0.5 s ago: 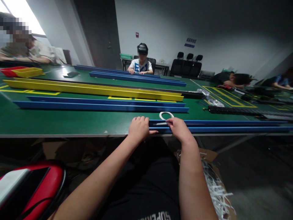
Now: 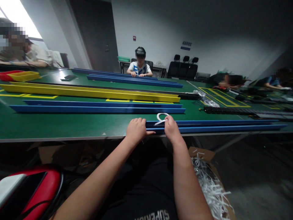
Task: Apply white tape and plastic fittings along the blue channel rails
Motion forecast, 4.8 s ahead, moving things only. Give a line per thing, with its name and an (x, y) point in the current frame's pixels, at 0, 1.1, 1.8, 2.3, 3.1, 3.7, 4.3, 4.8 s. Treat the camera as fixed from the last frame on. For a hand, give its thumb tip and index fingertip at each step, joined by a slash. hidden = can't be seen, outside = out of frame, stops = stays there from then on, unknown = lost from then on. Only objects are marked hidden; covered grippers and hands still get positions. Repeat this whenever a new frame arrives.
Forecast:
long blue channel rail: (213, 127) (205, 127) (205, 127) (205, 127) (194, 127) (193, 127) (192, 127) (175, 128)
white tape backing strip: (161, 122) (152, 126) (153, 125) (154, 125) (163, 124) (159, 127) (163, 124) (161, 121)
left hand: (154, 131)/(145, 123) (144, 126)/(143, 121) (149, 126)/(150, 125) (152, 125)/(150, 124) (137, 133)/(135, 120) (137, 131)/(134, 121) (157, 130)/(149, 123) (136, 132)/(132, 121)
right hand: (167, 120)/(164, 120) (159, 126)/(151, 123) (159, 121)/(154, 119) (153, 124)/(154, 126) (163, 117)/(165, 122) (158, 128)/(159, 130) (160, 122)/(162, 127) (164, 117)/(165, 123)

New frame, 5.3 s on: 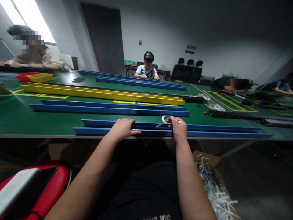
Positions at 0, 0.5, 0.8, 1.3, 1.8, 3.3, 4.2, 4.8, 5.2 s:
long blue channel rail: (177, 130) (175, 130) (173, 130) (172, 130) (155, 130) stops
left hand: (140, 132)/(135, 122) (158, 135)/(151, 125) (159, 135)/(151, 125) (156, 135)/(150, 124) (138, 134)/(134, 122) (139, 134)/(136, 122) (148, 133)/(144, 123) stops
right hand: (173, 117)/(170, 120) (172, 118)/(169, 119) (175, 118)/(175, 122) (176, 120)/(182, 123) (166, 123)/(166, 124) (167, 121)/(170, 125) (165, 120)/(165, 126) (157, 127)/(153, 127) (155, 128)/(150, 129)

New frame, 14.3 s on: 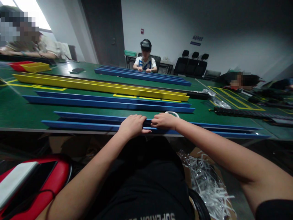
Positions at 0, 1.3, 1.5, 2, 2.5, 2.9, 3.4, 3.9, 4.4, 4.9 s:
long blue channel rail: (156, 126) (157, 126) (157, 126) (156, 126) (159, 127) (157, 127) (153, 127) (154, 127) (135, 127) (127, 125)
white tape backing strip: hidden hidden hidden hidden (164, 125) (167, 120) (174, 121) (178, 123) (173, 124) (163, 122)
left hand: (150, 131)/(145, 121) (150, 131)/(145, 121) (150, 131)/(145, 122) (150, 131)/(145, 121) (150, 131)/(146, 121) (151, 131)/(145, 121) (151, 131)/(146, 120) (168, 134)/(160, 123) (147, 132)/(143, 120) (135, 131)/(132, 119)
right hand: (154, 125)/(154, 125) (154, 126)/(154, 126) (154, 125)/(154, 125) (155, 126)/(155, 126) (163, 125)/(162, 124) (169, 119)/(168, 120) (177, 120)/(179, 122) (180, 121)/(176, 121) (180, 120)/(179, 126) (161, 120)/(161, 123)

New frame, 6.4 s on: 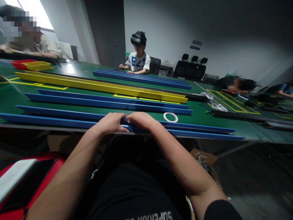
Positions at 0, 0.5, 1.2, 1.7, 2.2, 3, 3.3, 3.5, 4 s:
long blue channel rail: (123, 124) (122, 124) (123, 124) (118, 124) (107, 122) (107, 122) (108, 122) (109, 123) (97, 122)
white tape backing strip: (128, 120) (165, 122) (175, 127) (168, 127) (167, 122) (171, 121) (170, 127) (171, 128) (175, 122)
left hand: (128, 131)/(127, 119) (129, 131)/(128, 117) (163, 133)/(157, 121) (152, 132)/(147, 121) (132, 129)/(128, 117) (151, 132)/(150, 119) (161, 133)/(156, 121) (160, 133)/(156, 121) (138, 131)/(135, 118)
right hand: (129, 121)/(130, 123) (171, 113)/(167, 119) (179, 114)/(176, 119) (165, 129)/(169, 132) (167, 119)/(169, 124) (169, 116)/(167, 117) (166, 129)/(169, 130) (170, 129)/(170, 131) (173, 119)/(174, 123)

